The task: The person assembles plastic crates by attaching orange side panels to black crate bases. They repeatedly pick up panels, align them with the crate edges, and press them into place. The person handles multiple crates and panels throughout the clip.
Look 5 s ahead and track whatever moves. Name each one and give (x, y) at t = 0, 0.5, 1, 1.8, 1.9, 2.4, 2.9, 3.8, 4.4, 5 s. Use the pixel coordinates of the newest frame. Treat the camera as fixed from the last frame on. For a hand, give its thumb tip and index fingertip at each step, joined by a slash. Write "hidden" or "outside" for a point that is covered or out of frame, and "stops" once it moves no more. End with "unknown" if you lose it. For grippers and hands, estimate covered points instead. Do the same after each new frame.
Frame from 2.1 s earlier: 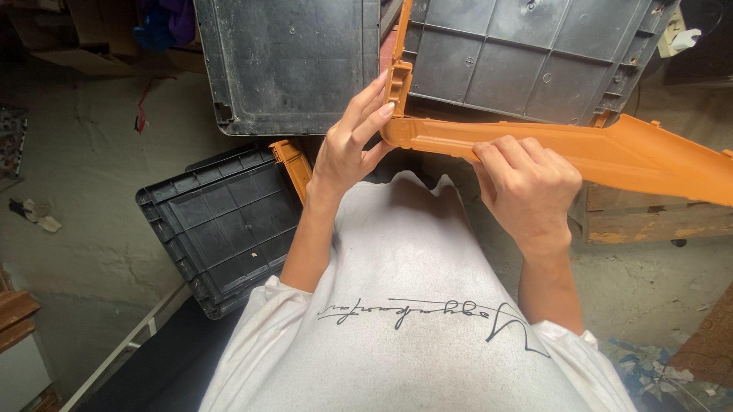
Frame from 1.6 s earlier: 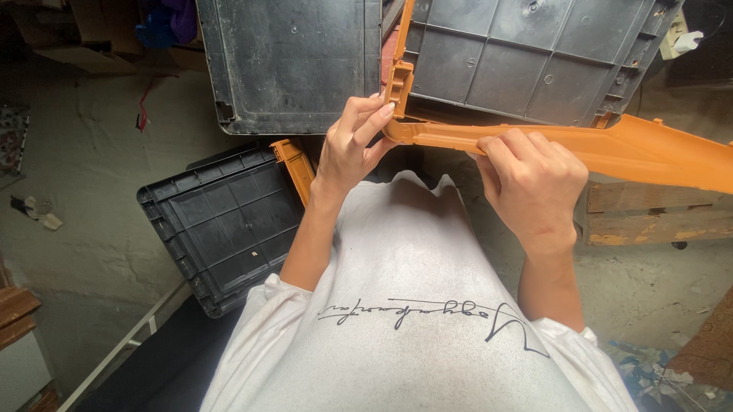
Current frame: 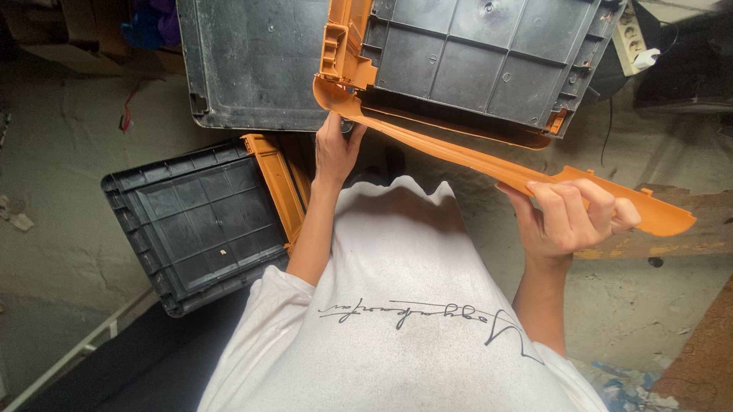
orange door panel with curved edge: (504, 172) (498, 181) (440, 192) (383, 204) (368, 213) (250, 198) (230, 117) (241, 18) (226, 6) (175, 56)
flat black crate lid: (254, 59) (254, 59) (254, 59) (254, 59) (254, 59) (254, 59) (254, 59) (144, 27) (159, 24) (204, 32)
left hand: (365, 120)/(349, 103) (372, 140)/(347, 113) (377, 158)/(348, 134) (330, 248)/(326, 239) (320, 254)/(313, 243) (238, 292)/(252, 265) (218, 195)/(213, 187) (220, 107)/(201, 113) (195, 90)/(189, 93) (237, 106)/(236, 96)
right hand: (499, 186)/(528, 191) (506, 191)/(531, 198) (500, 215)/(507, 214) (480, 193)/(492, 208) (471, 196)/(462, 204) (347, 173)/(346, 187) (332, 120)/(327, 115) (290, 82)/(297, 50) (277, 74)/(292, 42) (241, 57)/(245, 6)

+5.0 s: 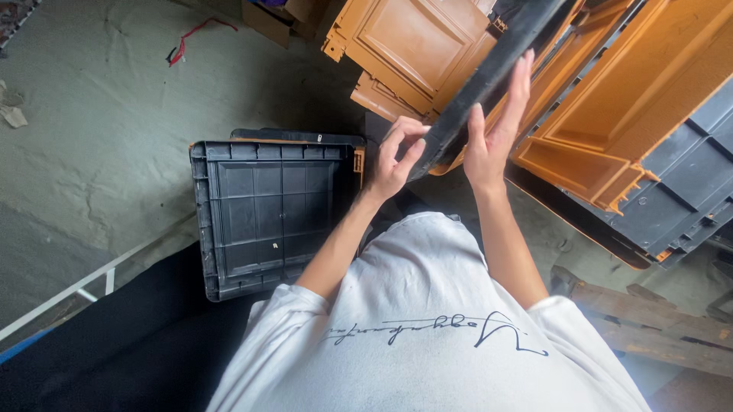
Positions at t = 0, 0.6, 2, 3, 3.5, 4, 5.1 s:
orange door panel with curved edge: (495, 117) hidden hidden (667, 233) stops
flat black crate lid: (487, 80) (530, 67) (547, 105) (415, 87) (400, 67) stops
orange side panel with corner posts: (412, 40) (412, 40) (418, 41) (205, 240) (291, 283) (423, 344) outside
left hand: (424, 141)/(427, 129) (386, 119)/(395, 118) (355, 78)/(353, 77) (229, 271)/(221, 265) (269, 244)/(258, 229) (289, 230)/(313, 205) (542, 256)/(550, 250)
right hand: (476, 107)/(520, 66) (450, 133)/(458, 132) (446, 163)/(450, 161) (343, 158)/(338, 142) (433, 201)/(406, 188) (509, 284)/(499, 258) outside/(648, 390)

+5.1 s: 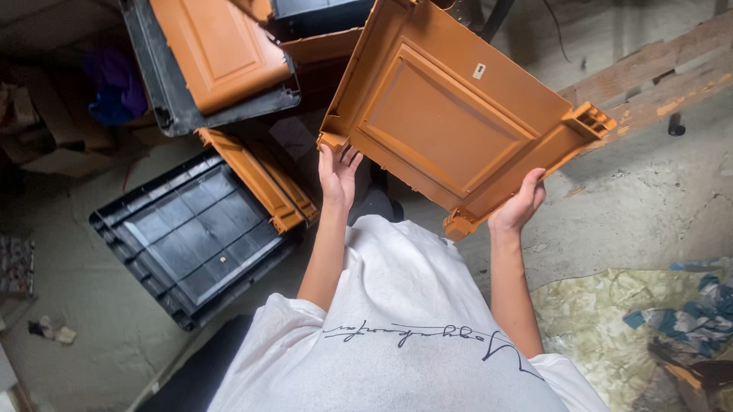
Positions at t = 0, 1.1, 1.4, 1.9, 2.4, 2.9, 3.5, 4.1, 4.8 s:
orange side panel with corner posts: (447, 124) outside outside outside outside outside outside outside outside
left hand: (322, 146)/(335, 134) (357, 36)/(358, 42) (348, 19)/(348, 20) (283, 4)/(285, 6) outside outside outside unknown
right hand: (543, 171)/(530, 154) (570, 1)/outside (502, 3)/outside outside (501, 21)/(516, 8) outside/(499, 9) outside/(498, 11) (480, 25)/(487, 19) (473, 24)/(470, 15)

